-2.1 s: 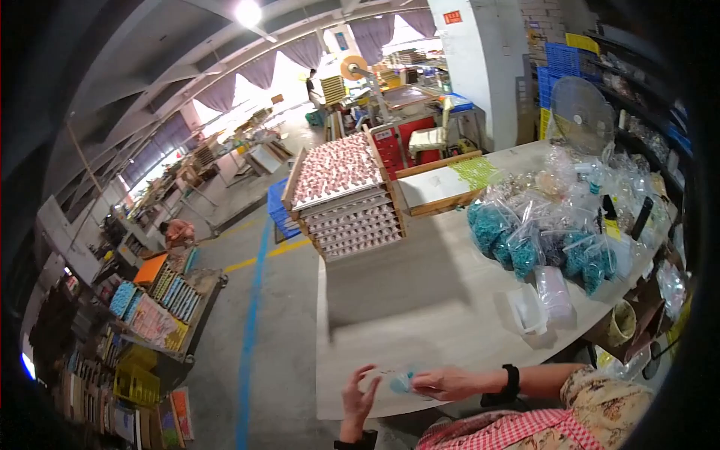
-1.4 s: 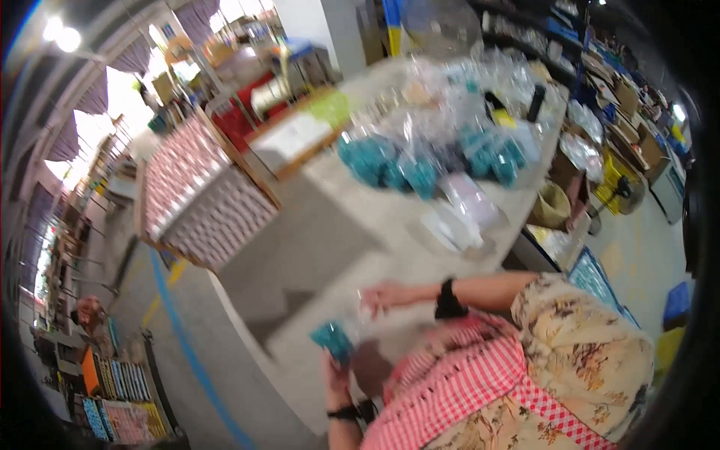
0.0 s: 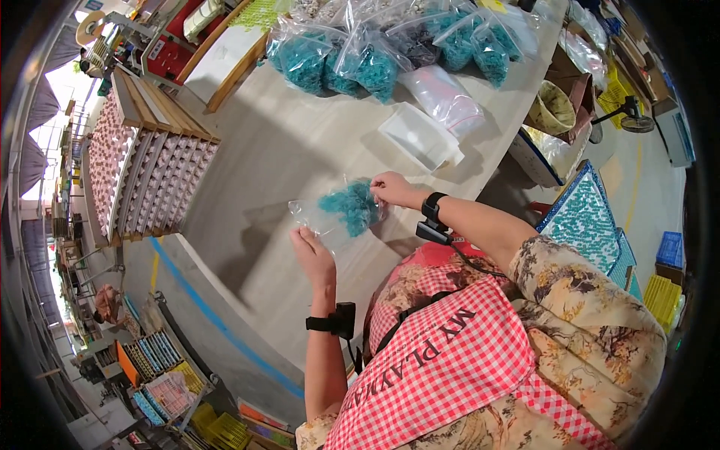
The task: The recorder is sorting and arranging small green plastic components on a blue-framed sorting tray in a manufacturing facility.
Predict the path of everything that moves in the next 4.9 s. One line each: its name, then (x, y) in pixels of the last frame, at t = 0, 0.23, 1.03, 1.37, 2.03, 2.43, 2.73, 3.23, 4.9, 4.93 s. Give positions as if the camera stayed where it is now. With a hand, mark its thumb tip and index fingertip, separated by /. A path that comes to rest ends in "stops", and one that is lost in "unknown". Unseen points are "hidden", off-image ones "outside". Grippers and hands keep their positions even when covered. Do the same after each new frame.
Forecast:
clear plastic zip bag: (334, 216) (331, 211) (322, 215) (321, 228) (312, 240) (297, 264) (320, 309) (330, 306) (318, 294) (318, 294)
left hand: (305, 228)/(311, 231) (301, 226)/(308, 230) (295, 237)/(303, 239) (291, 248)/(300, 252) (279, 251)/(289, 251) (265, 297)/(273, 297) (317, 320)/(301, 316) (344, 304)/(334, 289) (331, 304)/(333, 294) (330, 304)/(333, 293)
right hand: (371, 191)/(372, 195) (369, 189)/(371, 193) (364, 186)/(365, 189) (358, 192)/(360, 194) (347, 210)/(351, 213) (330, 232)/(334, 235) (337, 286)/(337, 281) (357, 309)/(340, 309) (405, 181)/(390, 171) (403, 181)/(389, 172)

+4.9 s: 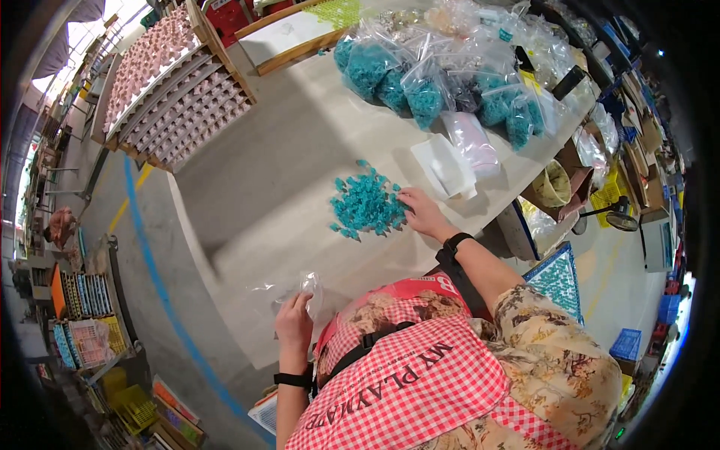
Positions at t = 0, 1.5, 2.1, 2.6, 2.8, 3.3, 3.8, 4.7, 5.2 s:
clear plastic zip bag: (292, 292) (307, 272) (320, 251) (313, 278) (314, 279) (313, 260) (315, 278) (320, 271) (320, 279)
left hand: (302, 307)/(308, 296) (320, 295)/(310, 256) (340, 285)/(328, 246) (321, 306)/(302, 265) (323, 303)/(304, 264) (334, 293)/(317, 250) (320, 304)/(301, 265) (324, 302)/(304, 260) (322, 306)/(300, 265)
right hand: (409, 210)/(399, 197) (401, 227)/(400, 218) (340, 278)/(328, 269) (399, 198)/(385, 190) (405, 205)/(395, 199) (342, 284)/(325, 275) (403, 212)/(389, 202) (331, 282)/(319, 276) (394, 227)/(394, 212)

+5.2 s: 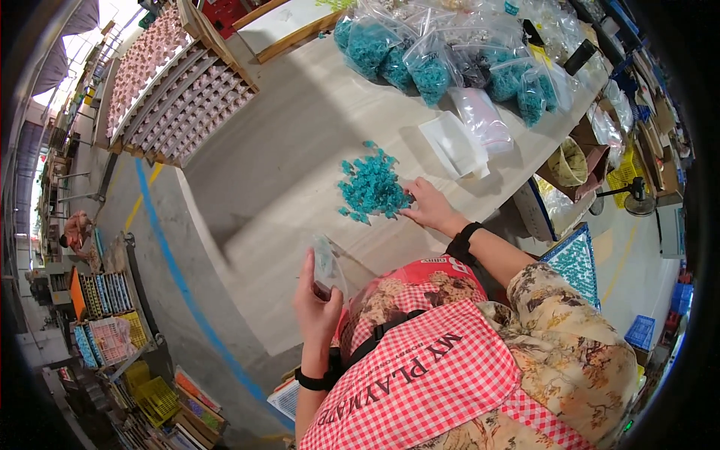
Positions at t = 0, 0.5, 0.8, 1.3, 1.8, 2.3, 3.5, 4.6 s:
right hand: (407, 209)/(406, 193) (374, 224)/(372, 216) (339, 282)/(328, 275) (409, 208)/(399, 197) (426, 200)/(422, 180) (423, 194)/(421, 187) (364, 247)/(354, 245) (352, 248)/(339, 249)

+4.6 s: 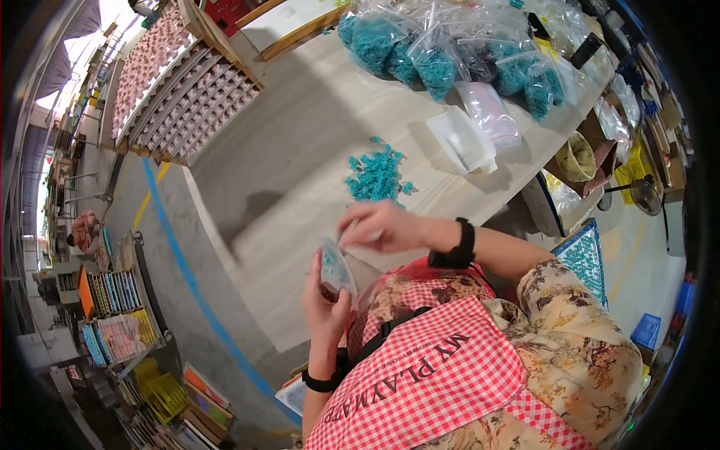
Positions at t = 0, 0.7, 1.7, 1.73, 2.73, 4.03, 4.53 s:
left hand: (340, 292)/(317, 252) (338, 296)/(311, 257) (331, 296)/(302, 258) (331, 296)/(302, 258) (330, 296)/(303, 257) (331, 294)/(303, 256) (345, 289)/(321, 248)
right hand: (360, 245)/(346, 245) (413, 199)/(407, 192) (412, 234)/(402, 206) (411, 232)/(402, 205) (352, 191)/(343, 183) (442, 198)/(438, 179) (411, 197)/(409, 185)

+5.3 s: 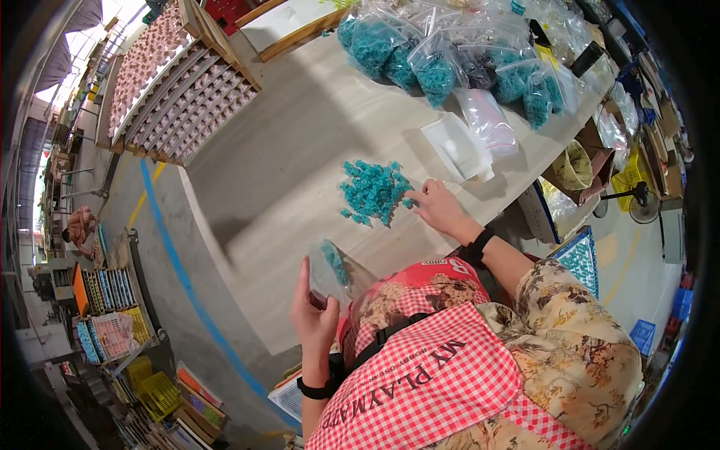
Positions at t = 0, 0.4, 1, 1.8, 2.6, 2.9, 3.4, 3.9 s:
right hand: (419, 207)/(409, 194) (392, 217)/(384, 210) (394, 186)/(382, 179) (444, 183)/(435, 168) (440, 193)/(435, 186) (424, 204)/(428, 190) (425, 206)/(426, 197) (399, 216)/(396, 205)

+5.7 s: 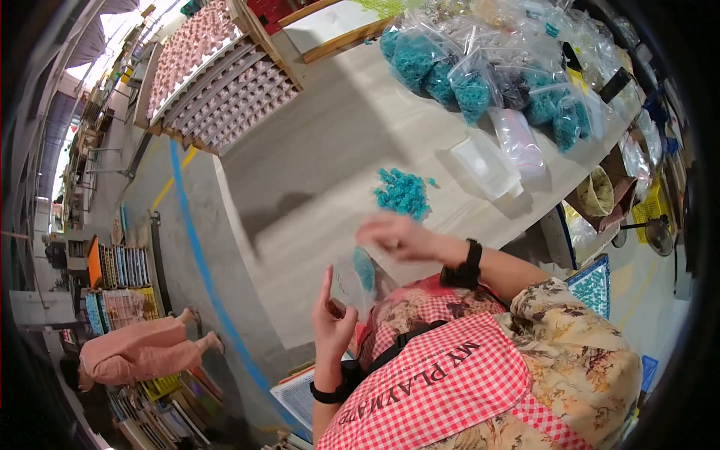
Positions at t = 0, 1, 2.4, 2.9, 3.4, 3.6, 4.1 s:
left hand: (348, 309)/(328, 269) (346, 308)/(331, 268) (364, 300)/(349, 259) (352, 307)/(330, 265) (352, 305)/(332, 264) (353, 304)/(334, 263) (360, 301)/(342, 258)
right hand: (377, 250)/(362, 241) (455, 225)/(451, 214) (375, 275)/(362, 263) (415, 215)/(408, 197) (448, 214)/(441, 196) (440, 215)/(431, 202) (431, 215)/(423, 207)

